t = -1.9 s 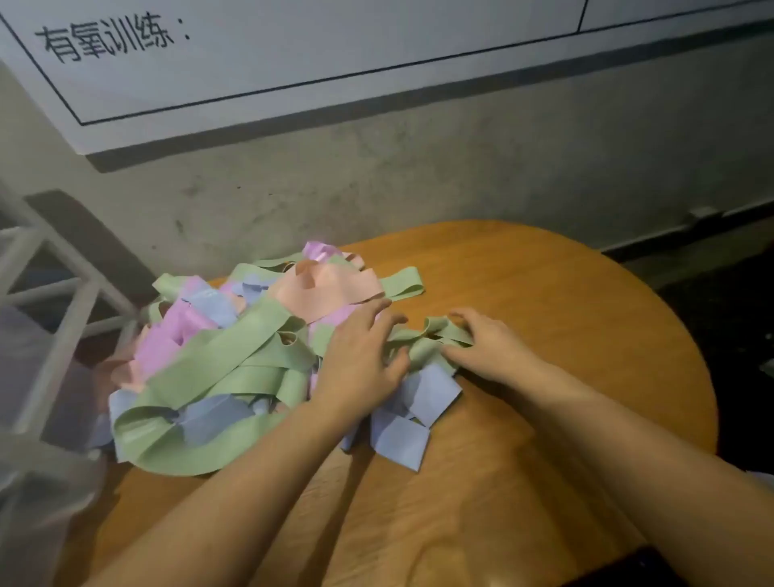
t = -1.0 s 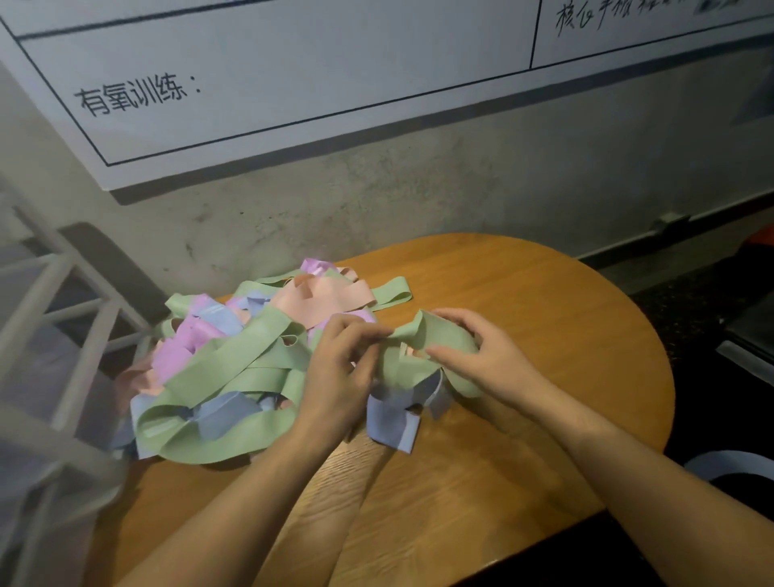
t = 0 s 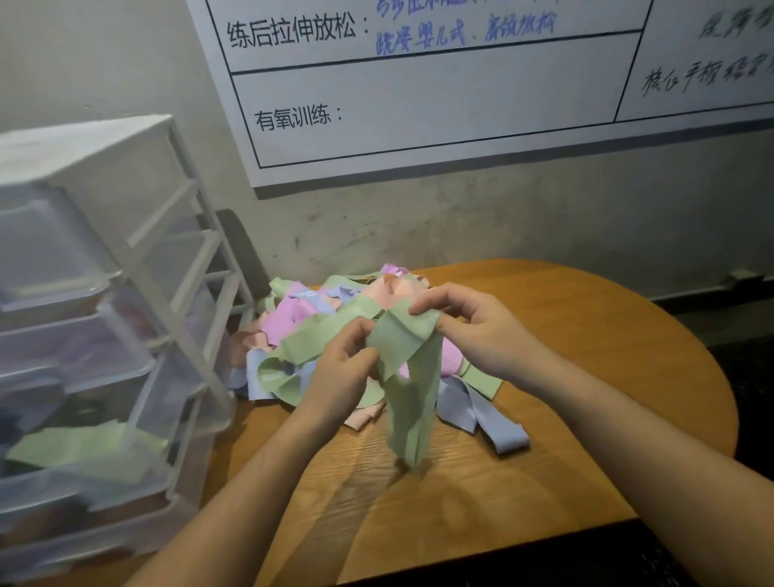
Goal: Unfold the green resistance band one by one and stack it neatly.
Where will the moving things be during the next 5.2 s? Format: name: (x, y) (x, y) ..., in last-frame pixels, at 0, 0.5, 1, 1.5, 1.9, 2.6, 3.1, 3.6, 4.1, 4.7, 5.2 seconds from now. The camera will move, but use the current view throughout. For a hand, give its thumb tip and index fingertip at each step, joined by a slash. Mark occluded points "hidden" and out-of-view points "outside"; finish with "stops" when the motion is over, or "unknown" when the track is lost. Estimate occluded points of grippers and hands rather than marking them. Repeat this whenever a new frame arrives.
green resistance band: (409, 375) (400, 380) (398, 362) (418, 370) (437, 367) (471, 343) (508, 355) (551, 369) (560, 385) (558, 378) (546, 345)
left hand: (382, 352)/(388, 347) (392, 315)/(397, 318) (377, 307)/(390, 299) (398, 329)/(388, 318) (415, 319)/(425, 323) (440, 289)/(442, 277) (460, 297)/(463, 293) (518, 305)/(512, 305) (532, 315)/(533, 307) (536, 319)/(534, 307) (447, 350)/(452, 343)
right hand: (431, 317)/(409, 312) (419, 317)/(410, 314) (403, 327)/(417, 314) (419, 309)/(419, 311) (440, 312)/(448, 308) (489, 362)/(478, 357) (545, 383)/(543, 379) (595, 398)/(595, 390) (599, 412)/(590, 391) (595, 403)/(575, 389) (506, 393)/(490, 379)

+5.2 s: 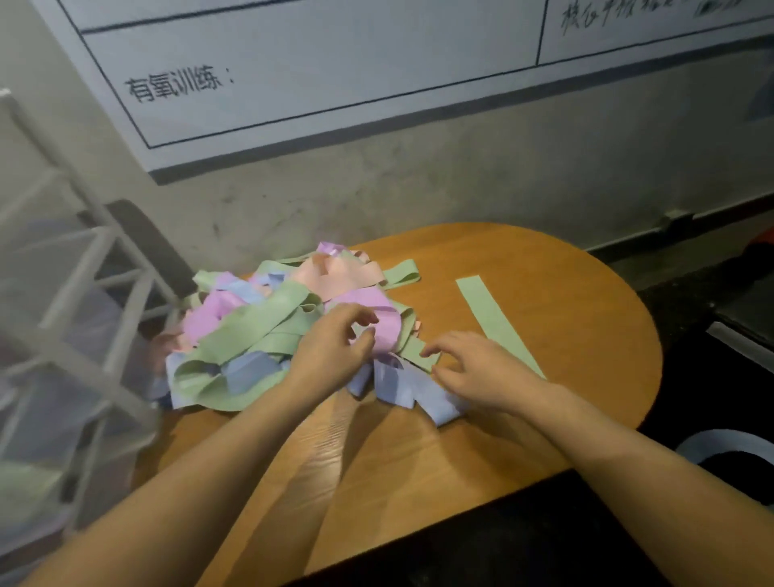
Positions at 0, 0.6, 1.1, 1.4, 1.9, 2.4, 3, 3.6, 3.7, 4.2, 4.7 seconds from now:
green resistance band: (254, 322) (254, 322) (259, 326) (272, 322) (323, 360) (337, 391) (363, 417) (364, 375) (358, 378) (377, 364) (370, 357)
left hand: (372, 329)/(376, 322) (239, 358)/(239, 345) (235, 353)/(224, 330) (249, 355)/(235, 322) (283, 334)/(269, 301) (270, 341)/(286, 317) (297, 371)/(312, 369) (312, 399)/(311, 408) (314, 402)/(311, 410) (352, 322)/(349, 301) (354, 294)/(364, 281)
right hand: (436, 366)/(421, 353) (296, 331)/(280, 318) (270, 338)/(253, 302) (275, 325)/(271, 307) (287, 295)/(295, 304) (341, 313)/(339, 349) (375, 347)/(383, 363) (387, 330)/(395, 296) (381, 326)/(395, 296) (346, 319)/(336, 311) (359, 274)/(368, 287)

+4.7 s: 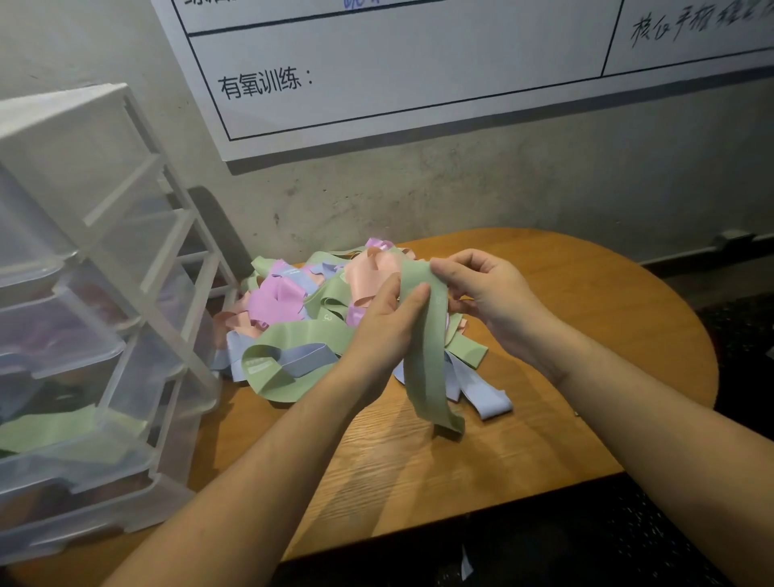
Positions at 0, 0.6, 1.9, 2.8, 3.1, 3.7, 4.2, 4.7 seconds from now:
green resistance band: (428, 345) (430, 317) (551, 320) (550, 344) (552, 345) (552, 345) (543, 332) (543, 332)
left hand: (427, 281)/(436, 270) (397, 264)/(428, 261) (506, 265)/(505, 256) (511, 288)/(513, 272) (513, 279)/(515, 275) (512, 286)/(515, 276) (495, 304)/(501, 300) (364, 355)/(370, 348)
right hand: (432, 264)/(439, 276) (442, 327)/(438, 326) (584, 364)/(580, 351) (597, 409)/(583, 398) (597, 408)/(587, 405) (596, 409)/(588, 400) (567, 370)/(557, 367) (453, 362)/(454, 369)

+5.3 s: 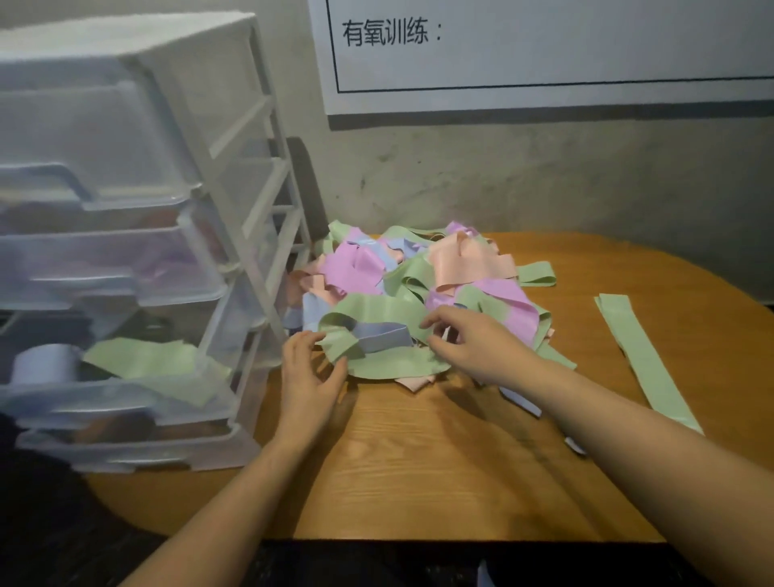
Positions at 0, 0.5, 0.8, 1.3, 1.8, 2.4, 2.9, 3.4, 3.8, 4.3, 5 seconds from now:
green resistance band: (375, 333) (357, 342) (360, 353) (386, 334) (446, 342) (475, 360) (434, 314) (408, 348) (457, 356) (460, 346) (443, 355)
left hand: (344, 360)/(330, 335) (350, 366)/(328, 337) (339, 364)/(335, 345) (363, 293)/(368, 284) (422, 263)/(429, 251) (464, 315)/(473, 321) (429, 289)/(411, 257) (392, 296)/(389, 267) (412, 332)/(433, 303) (413, 321)/(402, 295) (398, 325)/(403, 300)
right hand: (426, 335)/(419, 326) (345, 319)/(342, 292) (368, 316)/(360, 311) (412, 309)/(399, 311) (456, 318)/(440, 314) (464, 314)/(470, 311) (459, 386)/(464, 347) (494, 423)/(476, 395) (530, 353)/(534, 347) (546, 363)/(543, 329) (524, 398)/(517, 366)

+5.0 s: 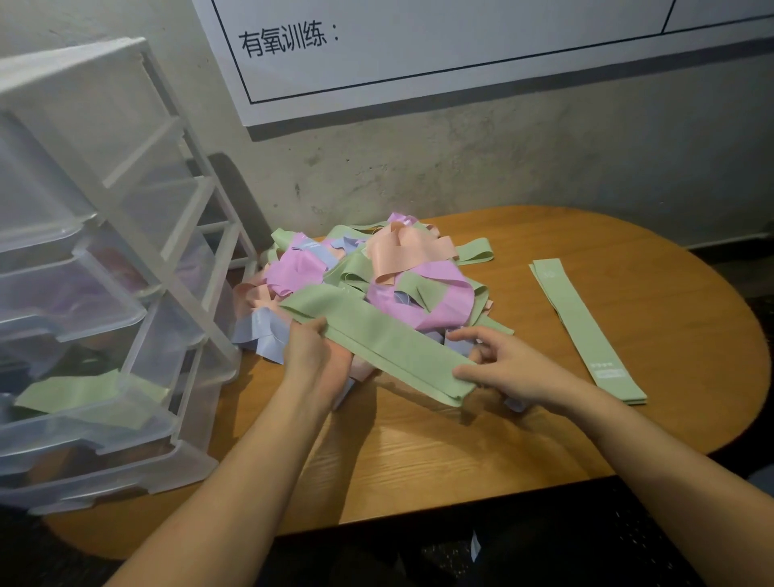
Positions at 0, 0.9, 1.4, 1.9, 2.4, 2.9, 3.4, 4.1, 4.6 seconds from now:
green resistance band: (381, 341) (453, 308) (550, 286) (597, 267) (623, 293) (598, 317) (600, 324) (602, 326) (592, 321)
left hand: (331, 320)/(334, 296) (452, 291)/(443, 247) (533, 234)/(532, 230) (538, 218)/(539, 211) (557, 244)/(548, 234) (550, 257)/(539, 249) (546, 264)/(542, 251) (539, 259)/(539, 249) (481, 271)/(493, 268)
right hand: (453, 369)/(446, 341) (462, 262)/(448, 258) (563, 234)/(540, 245) (597, 292)/(588, 292) (646, 327)/(634, 319) (610, 358)/(607, 345) (623, 398)/(612, 382) (625, 397)/(615, 378) (577, 328)/(568, 322)

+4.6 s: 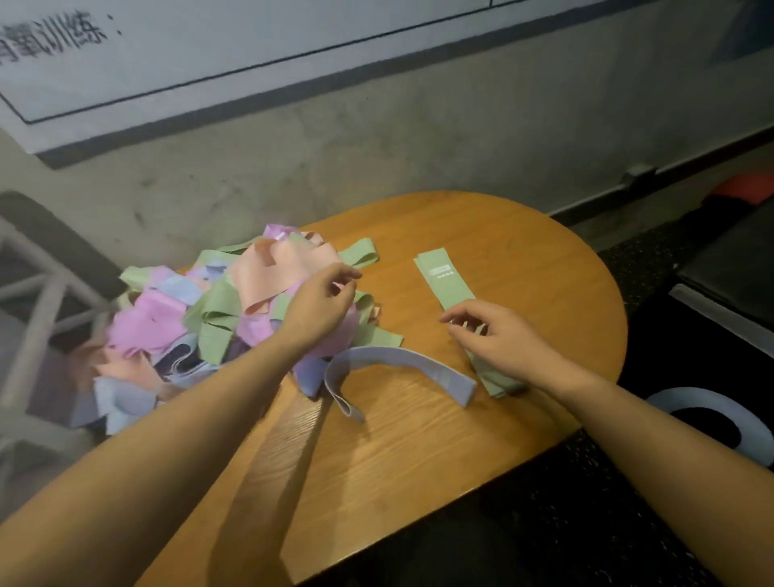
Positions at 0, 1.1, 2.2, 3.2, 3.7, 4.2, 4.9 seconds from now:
green resistance band: (357, 254) (351, 255) (361, 242) (352, 250) (301, 287) (268, 389) (239, 385)
left hand: (351, 283)/(363, 277) (341, 265)/(334, 257) (340, 274)/(334, 246) (314, 255)/(325, 253) (234, 273)/(253, 257) (213, 363)/(227, 335) (180, 357)/(214, 357)
right hand: (450, 327)/(439, 324) (353, 264)/(343, 238) (378, 230)/(361, 214) (363, 226)/(360, 230) (330, 224)/(324, 231) (236, 351)/(230, 362) (208, 385)/(228, 355)

